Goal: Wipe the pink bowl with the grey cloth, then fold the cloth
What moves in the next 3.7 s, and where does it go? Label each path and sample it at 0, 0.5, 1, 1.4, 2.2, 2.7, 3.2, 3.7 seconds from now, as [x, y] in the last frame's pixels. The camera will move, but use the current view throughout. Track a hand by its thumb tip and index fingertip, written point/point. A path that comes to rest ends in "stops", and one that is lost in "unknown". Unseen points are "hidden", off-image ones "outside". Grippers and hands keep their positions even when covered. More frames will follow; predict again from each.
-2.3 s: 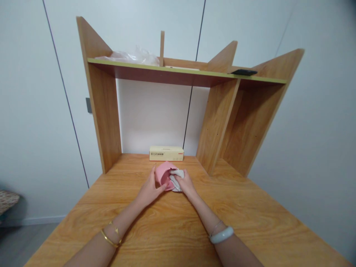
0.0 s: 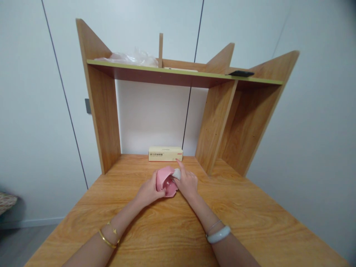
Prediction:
pink bowl: [166, 182] [162, 180] [171, 178] [166, 175] [192, 174] stops
grey cloth: [177, 174] [180, 176] [149, 175] [151, 179] [160, 184] [161, 183] [166, 189] [169, 192]
left hand: [165, 190]/[161, 174] [157, 177]/[157, 181] [162, 173]/[160, 184] [162, 174]/[161, 179] [145, 167]/[149, 166] [149, 172]/[150, 167] [155, 180]/[161, 174] [152, 185]/[159, 174]
right hand: [173, 176]/[177, 162] [185, 170]/[190, 168] [170, 168]/[164, 173] [174, 171]/[172, 165] [196, 170]/[195, 170] [176, 176]/[171, 168] [185, 188]/[181, 187] [187, 191]/[191, 192]

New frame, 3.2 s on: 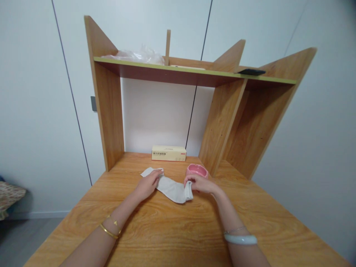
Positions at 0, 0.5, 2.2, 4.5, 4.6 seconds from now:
grey cloth: [170, 188] [173, 192] [179, 196] [192, 194] [192, 194]
left hand: [158, 179]/[165, 174] [156, 184]/[163, 173] [155, 189]/[162, 184] [156, 180]/[156, 187] [157, 180]/[156, 187]
right hand: [189, 188]/[184, 188] [190, 191]/[195, 193] [202, 184]/[202, 181] [204, 167]/[206, 169] [203, 168]/[205, 169]

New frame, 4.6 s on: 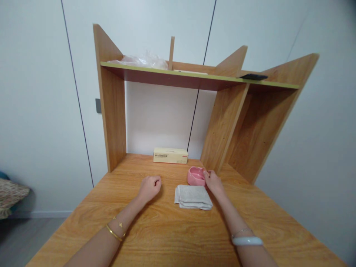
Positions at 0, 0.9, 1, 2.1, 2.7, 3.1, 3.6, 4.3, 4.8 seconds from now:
left hand: [157, 182]/[157, 189] [157, 179]/[160, 180] [157, 178]/[161, 180] [166, 191]/[170, 188] stops
right hand: [203, 171]/[205, 172] [162, 191]/[157, 190] [159, 199]/[153, 194] [155, 214]/[151, 195] stops

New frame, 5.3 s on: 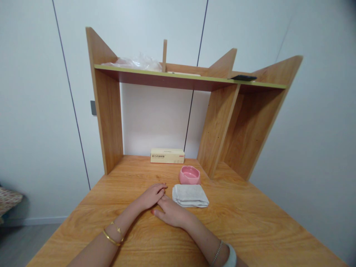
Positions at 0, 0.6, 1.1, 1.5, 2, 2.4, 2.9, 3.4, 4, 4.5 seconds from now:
left hand: [164, 191]/[168, 188] [164, 191]/[168, 188] [164, 191]/[168, 188] [164, 191]/[168, 188] [164, 191]/[168, 188] [164, 191]/[168, 188] [164, 191]/[168, 188] [164, 191]/[168, 188] [164, 191]/[168, 188] [162, 182]/[163, 188]
right hand: [152, 215]/[149, 196] [153, 215]/[149, 196] [153, 214]/[149, 197] [153, 215]/[150, 196] [153, 215]/[149, 196] [152, 215]/[149, 197] [153, 215]/[149, 196] [153, 214]/[149, 196] [153, 215]/[149, 196] [180, 173]/[176, 173]

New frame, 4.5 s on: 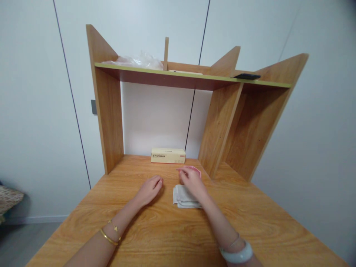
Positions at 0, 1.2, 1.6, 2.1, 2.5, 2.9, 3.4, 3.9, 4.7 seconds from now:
pink bowl: [193, 173] [160, 173] [143, 176] stops
grey cloth: [187, 197] [176, 196] [180, 190] [178, 193] [179, 193] [180, 193] [178, 192] [142, 196] [143, 195]
left hand: [163, 182]/[164, 189] [181, 219]/[174, 224] [178, 217]/[176, 221] [168, 200]/[164, 206] [166, 196]/[163, 200] [165, 193]/[163, 201] [187, 227]/[180, 235] [185, 233]/[181, 239] [181, 218]/[177, 223]
right hand: [181, 173]/[177, 173] [167, 171]/[166, 172] [152, 173]/[151, 174] [182, 177]/[181, 175] [180, 181]/[179, 179] [180, 182]/[179, 179] [183, 188]/[184, 190] [153, 188]/[155, 183] [173, 188]/[176, 178]

